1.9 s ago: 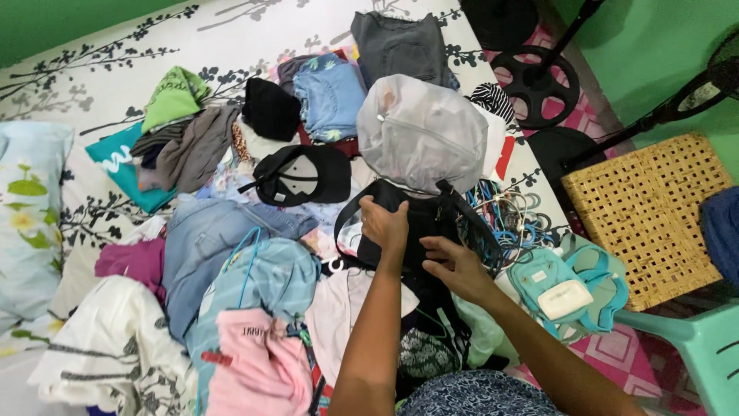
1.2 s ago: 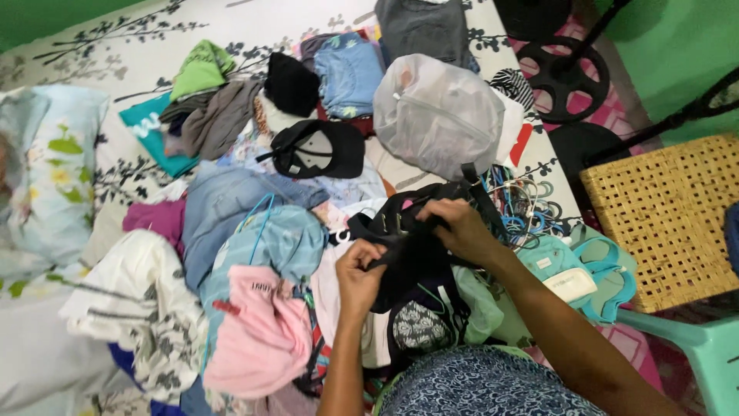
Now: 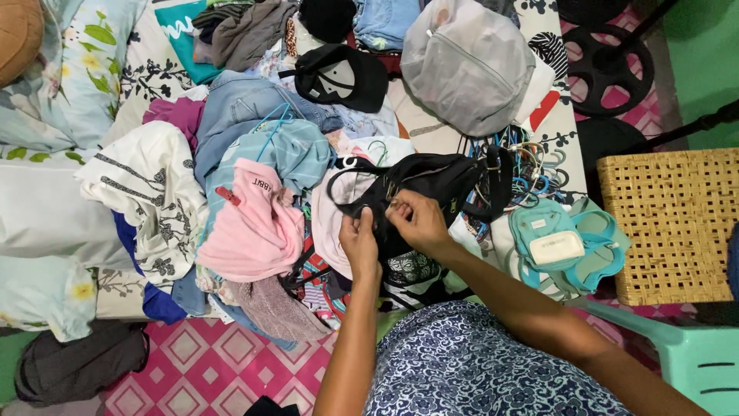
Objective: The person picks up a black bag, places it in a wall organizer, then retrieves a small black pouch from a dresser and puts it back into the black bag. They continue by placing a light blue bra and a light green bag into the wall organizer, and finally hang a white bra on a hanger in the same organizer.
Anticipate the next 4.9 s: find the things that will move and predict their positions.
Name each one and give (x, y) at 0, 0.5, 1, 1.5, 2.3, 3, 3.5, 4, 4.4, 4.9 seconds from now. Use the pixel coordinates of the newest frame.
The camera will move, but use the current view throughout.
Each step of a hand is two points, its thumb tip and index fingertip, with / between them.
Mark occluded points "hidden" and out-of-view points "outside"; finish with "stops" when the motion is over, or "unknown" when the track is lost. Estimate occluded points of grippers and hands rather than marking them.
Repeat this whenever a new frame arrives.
black shoulder bag: (425, 194) (409, 212) (418, 215) (422, 209) (411, 219) (423, 221) (404, 214) (420, 206) (425, 201) (413, 202)
left hand: (367, 210)/(367, 212) (333, 223)/(331, 222) (355, 229)/(352, 219) (375, 230)/(360, 229) (360, 236)/(357, 233) (372, 236)/(361, 223) (352, 203)/(343, 199) (387, 201)/(369, 198) (398, 207)/(380, 202) (379, 212)/(330, 181)
right hand: (388, 212)/(396, 210) (467, 180)/(473, 182) (382, 198)/(393, 188) (379, 228)/(385, 224) (382, 205)/(388, 186) (388, 210)/(388, 210) (428, 215)/(425, 182) (429, 185)/(436, 175) (451, 191)/(456, 181) (453, 184)/(454, 189)

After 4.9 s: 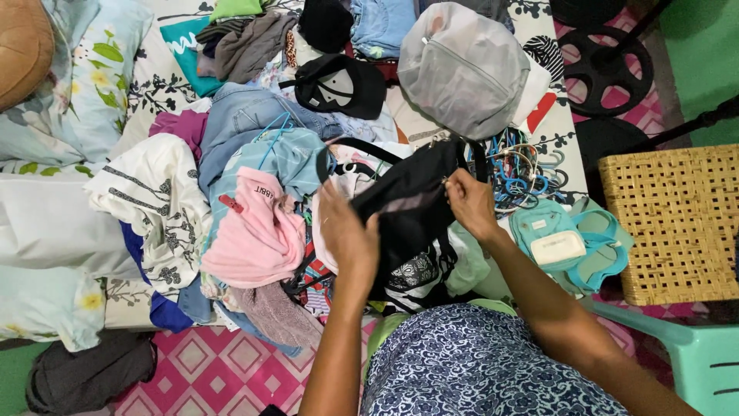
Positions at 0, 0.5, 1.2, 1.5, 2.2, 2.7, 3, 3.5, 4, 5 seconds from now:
black shoulder bag: (410, 202) (406, 217) (430, 224) (423, 230) (587, 289) outside outside outside outside outside
left hand: (375, 212)/(325, 183) (457, 192)/(440, 174) (461, 225)/(452, 208) (384, 194)/(373, 177) (520, 241)/(564, 116) outside outside outside outside outside
right hand: (449, 183)/(450, 188) (459, 197)/(461, 200) (455, 191)/(461, 219) (457, 206)/(458, 205) (617, 275)/(620, 261) outside outside outside outside outside

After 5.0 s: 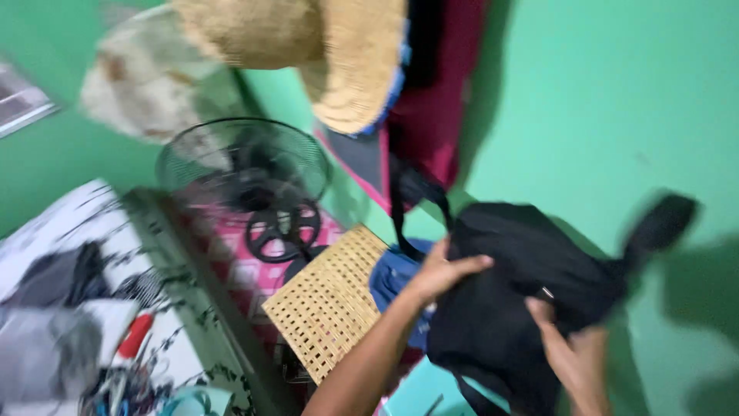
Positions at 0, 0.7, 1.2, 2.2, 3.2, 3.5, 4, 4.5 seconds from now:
black shoulder bag: (520, 300) (508, 269) (484, 266) (420, 260) (418, 249) (403, 256) (428, 220) (411, 200)
pink hanging bag organizer: (410, 104) (410, 104) (364, 101) (358, 129) (346, 136) (352, 139) (371, 130) (371, 131)
left hand: (490, 260)/(484, 236) (464, 194)/(445, 188) (392, 216)/(390, 198) (381, 237)/(387, 211) (370, 232)/(369, 203) (381, 244)/(388, 213) (387, 238)/(391, 197) (392, 241)/(396, 204)
right hand: (535, 305)/(560, 299) (524, 275)/(536, 278) (511, 280)/(521, 276) (415, 217)/(422, 193) (412, 204)/(408, 186) (386, 184)/(392, 173) (410, 304)/(459, 234) (418, 230)/(431, 206)

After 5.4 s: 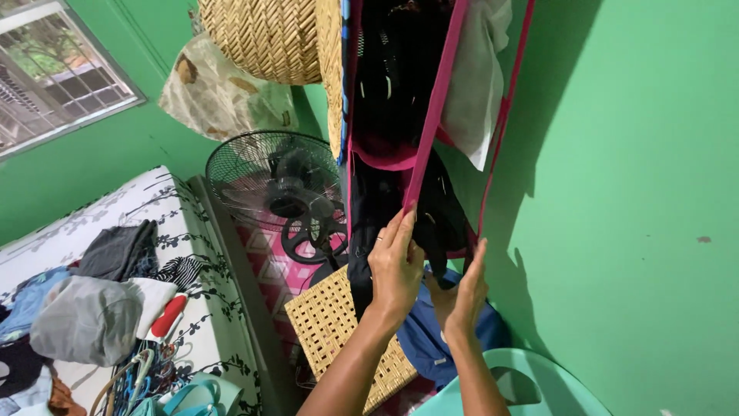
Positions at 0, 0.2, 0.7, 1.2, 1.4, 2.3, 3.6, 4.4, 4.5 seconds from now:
black shoulder bag: (439, 214) (442, 210) (454, 209) (460, 194) (464, 184) (462, 194) (472, 176) stops
dark bag with long black strap: (373, 214) (373, 214) (373, 214) (373, 214) (373, 214) (373, 214) (409, 235) (424, 230) (420, 228)
pink hanging bag organizer: (425, 127) (428, 127) (434, 129) (439, 126) (438, 126) (443, 132) (445, 139) (457, 138) (457, 138)
left hand: (408, 244)/(412, 205) (407, 244)/(411, 207) (412, 246)/(417, 208) (415, 248)/(417, 211) (417, 246)/(415, 222) (417, 253)/(431, 210) (401, 223)/(386, 201) (422, 267)/(425, 232) (468, 314)/(455, 263)
right hand: (426, 273)/(484, 238) (457, 274)/(494, 245) (477, 242)/(469, 237) (492, 196)/(498, 186) (450, 223)/(453, 208) (422, 232)/(428, 231) (400, 283)/(426, 250) (450, 267)/(481, 233) (479, 257)/(498, 219)

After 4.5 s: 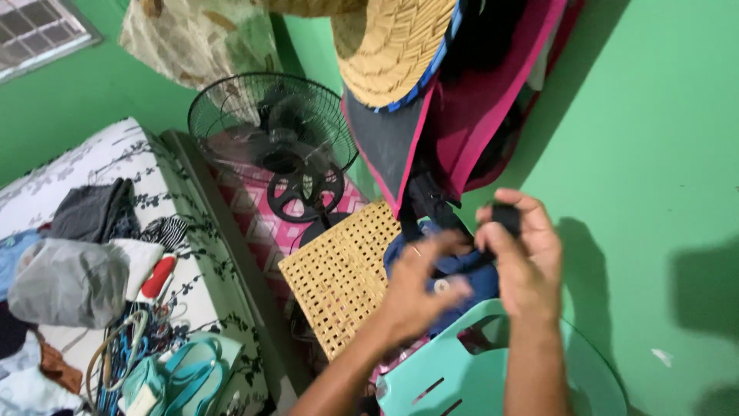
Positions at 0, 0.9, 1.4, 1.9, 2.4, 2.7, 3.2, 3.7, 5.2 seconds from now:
small turquoise bag with white pocket: (154, 387) (154, 387) (154, 387) (154, 387) (154, 387) (154, 387) (154, 387) (154, 387) outside
dark bag with long black strap: (441, 206) (432, 182) (420, 184) (427, 174) stops
left hand: (471, 288)/(458, 237) (414, 192)/(408, 169) (423, 210)/(395, 168) (424, 201)/(396, 165) (405, 200)/(396, 161) (340, 246)/(316, 211) (234, 397)/(207, 368) outside/(161, 415) outside/(104, 379)
right hand: (483, 231)/(502, 191) (443, 178)/(438, 160) (420, 148)/(418, 148) (429, 181)/(440, 160) (433, 205)/(452, 174) (393, 264)/(405, 225) (260, 391)/(257, 350) outside/(206, 399) (187, 403)/(172, 357)

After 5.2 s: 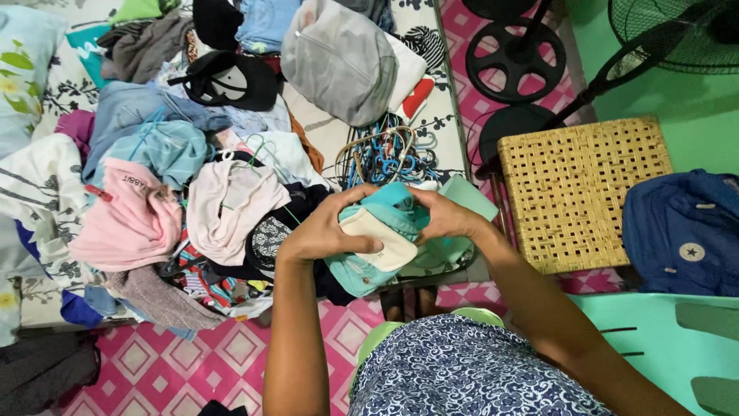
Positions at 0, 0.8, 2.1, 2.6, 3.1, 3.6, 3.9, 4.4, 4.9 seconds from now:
small turquoise bag with white pocket: (379, 237) (396, 233) (685, 308) outside outside outside outside outside outside
left hand: (378, 252)/(387, 206) (372, 260)/(383, 213) (703, 297)/(716, 247) outside outside outside outside outside outside
right hand: (410, 248)/(388, 195) (476, 171)/(471, 160) (681, 305)/(731, 265) outside outside outside outside outside outside

